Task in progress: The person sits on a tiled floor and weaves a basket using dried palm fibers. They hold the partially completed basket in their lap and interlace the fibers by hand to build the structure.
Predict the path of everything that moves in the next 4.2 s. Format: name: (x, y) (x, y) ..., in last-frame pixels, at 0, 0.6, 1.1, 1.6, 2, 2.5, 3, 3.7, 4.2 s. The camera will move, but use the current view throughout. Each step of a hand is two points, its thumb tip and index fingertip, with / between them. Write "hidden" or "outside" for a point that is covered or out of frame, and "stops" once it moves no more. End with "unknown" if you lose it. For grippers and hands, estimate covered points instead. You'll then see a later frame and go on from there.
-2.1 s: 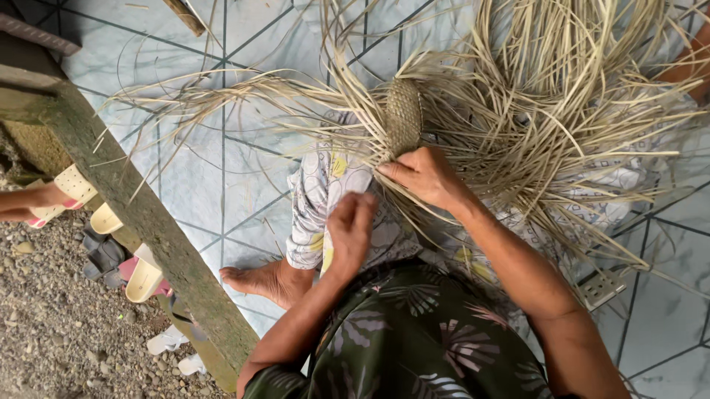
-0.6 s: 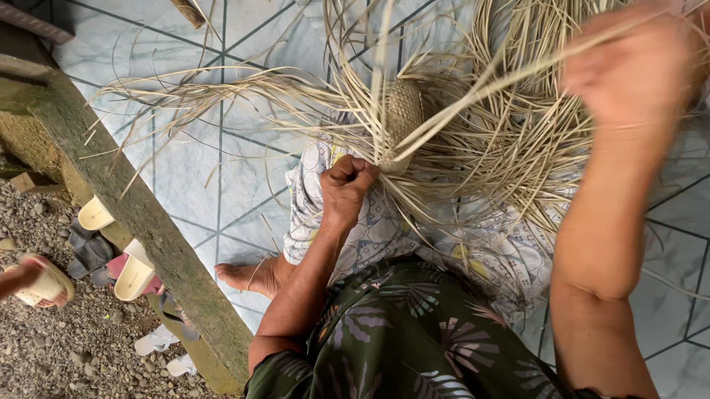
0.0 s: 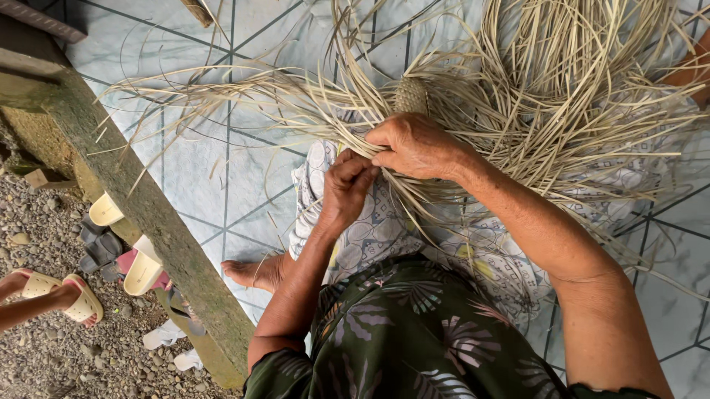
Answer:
partly woven palm-fiber basket: (408, 120) (406, 118) (407, 117) (404, 124) (404, 126) (400, 128) (394, 134) (391, 145) (393, 141)
right hand: (375, 161)/(367, 150) (377, 164)/(387, 164) (374, 152)/(392, 151) (376, 151)/(381, 157) (389, 168)/(394, 172) (381, 167)/(398, 170) (367, 161)/(391, 155) (365, 160)/(371, 158) (395, 181)/(386, 180)

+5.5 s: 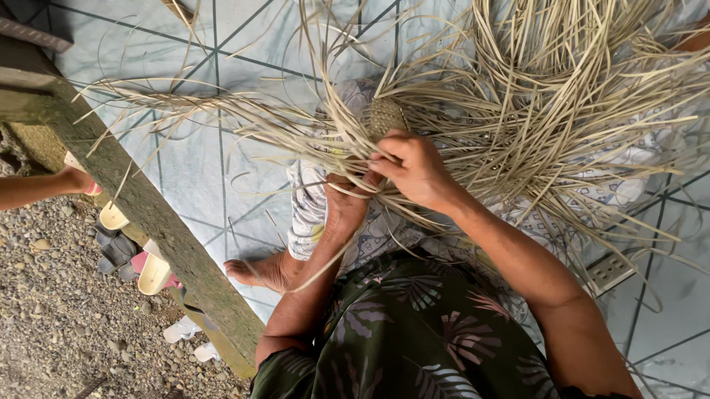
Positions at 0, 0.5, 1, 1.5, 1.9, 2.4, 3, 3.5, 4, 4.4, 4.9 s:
partly woven palm-fiber basket: (385, 137) (384, 133) (380, 135) (384, 144) (383, 139) (388, 118) (384, 117) (383, 113) (388, 116) (392, 121) (390, 122)
left hand: (380, 167)/(377, 166) (366, 152)/(369, 159) (365, 150)/(356, 173) (344, 158)/(341, 166) (268, 164)/(308, 166) (381, 147)/(371, 145) (374, 146)/(365, 147) (350, 172)/(364, 183) (358, 163)/(354, 167) (364, 172)/(358, 182) (368, 169)/(360, 177)
right hand: (372, 166)/(375, 164) (349, 217)/(353, 169) (616, 100)/(612, 105) (391, 203)/(414, 211) (392, 197)/(412, 212) (384, 177)/(383, 167) (368, 149)/(370, 143) (375, 144)/(391, 158) (379, 169)/(392, 179) (383, 189)/(389, 188) (474, 106)/(460, 80)

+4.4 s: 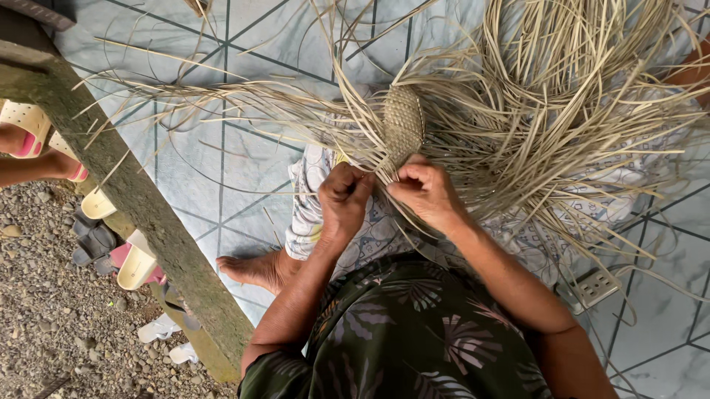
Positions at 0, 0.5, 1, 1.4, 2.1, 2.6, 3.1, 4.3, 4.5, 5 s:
partly woven palm-fiber basket: (403, 126) (402, 127) (405, 123) (404, 124) (401, 125) (399, 125) (396, 131) (389, 142) stops
left hand: (372, 174)/(366, 183) (375, 172)/(366, 179) (376, 166)/(375, 172) (379, 170)/(379, 178) (377, 167)/(375, 170) (381, 162)/(384, 174) (376, 167)/(378, 178) (365, 168)/(369, 183) (383, 178)/(381, 181) (370, 171)/(370, 171)
right hand: (388, 192)/(394, 192) (487, 117)/(475, 92) (369, 161)/(390, 159) (368, 156)/(399, 155) (371, 164)/(395, 154) (385, 182)/(389, 181) (383, 172)/(387, 164) (382, 186)/(380, 186) (374, 172)/(373, 172) (384, 182)/(380, 183)

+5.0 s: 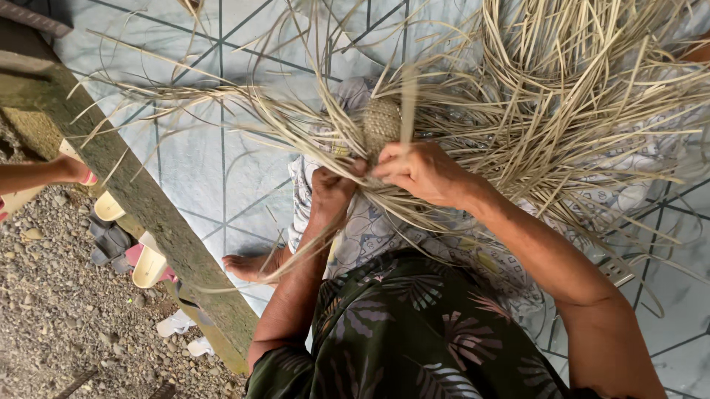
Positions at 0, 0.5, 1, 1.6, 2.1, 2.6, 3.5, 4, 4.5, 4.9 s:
left hand: (368, 168)/(368, 168) (369, 174)/(365, 172) (369, 158)/(367, 162) (365, 152)/(347, 178) (372, 163)/(369, 171) (376, 157)/(371, 168) (362, 184)/(366, 194) (373, 167)/(360, 170) (366, 158)/(350, 176) (378, 218)/(376, 218)
right hand: (382, 179)/(378, 180) (363, 166)/(367, 163) (339, 234)/(337, 176) (581, 127)/(576, 137) (373, 185)/(369, 167) (524, 222)/(522, 222) (396, 206)/(407, 216) (379, 168)/(367, 159) (287, 297)/(284, 302) (386, 153)/(416, 175)

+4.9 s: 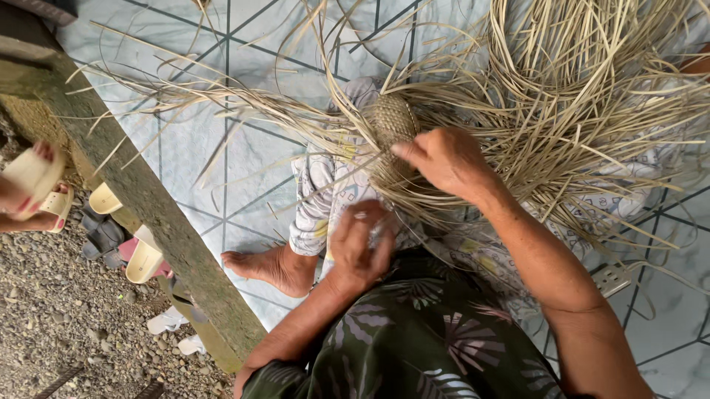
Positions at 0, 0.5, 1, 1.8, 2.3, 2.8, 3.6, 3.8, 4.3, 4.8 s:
left hand: (384, 214)/(382, 214) (369, 186)/(365, 188) (371, 189)/(365, 197) (370, 180)/(363, 193) (375, 182)/(368, 191) (375, 178)/(374, 185) (369, 182)/(367, 193) (367, 183)/(369, 189) (375, 180)/(375, 179) (378, 181)/(376, 190)
right hand: (393, 150)/(422, 172) (388, 180)/(396, 194) (387, 207)/(391, 202) (359, 176)/(365, 177) (361, 172)/(379, 175) (373, 179)/(384, 180) (358, 189)/(370, 178) (363, 170)/(369, 172) (363, 178)/(365, 177) (384, 180)/(373, 176)

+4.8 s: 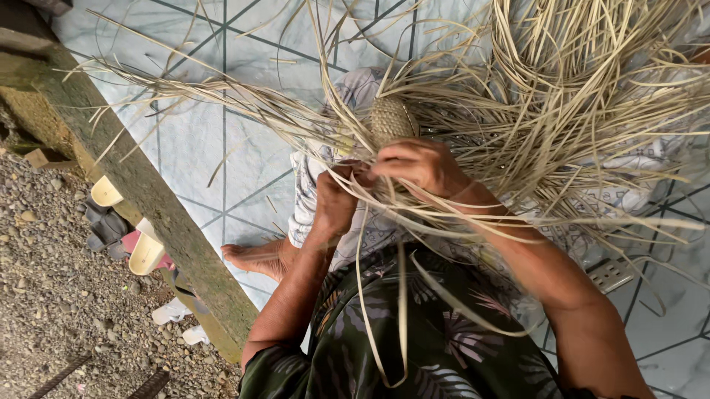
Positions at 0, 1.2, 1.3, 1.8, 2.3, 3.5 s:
left hand: (378, 175)/(376, 184) (360, 170)/(359, 171) (371, 173)/(365, 170) (376, 177)/(377, 178) (344, 184)/(341, 181) (388, 154)/(378, 160)
right hand: (383, 174)/(373, 169) (369, 169)/(366, 167) (367, 167)/(364, 166) (362, 161)/(365, 162) (378, 231)/(379, 181) (578, 160)/(590, 142)

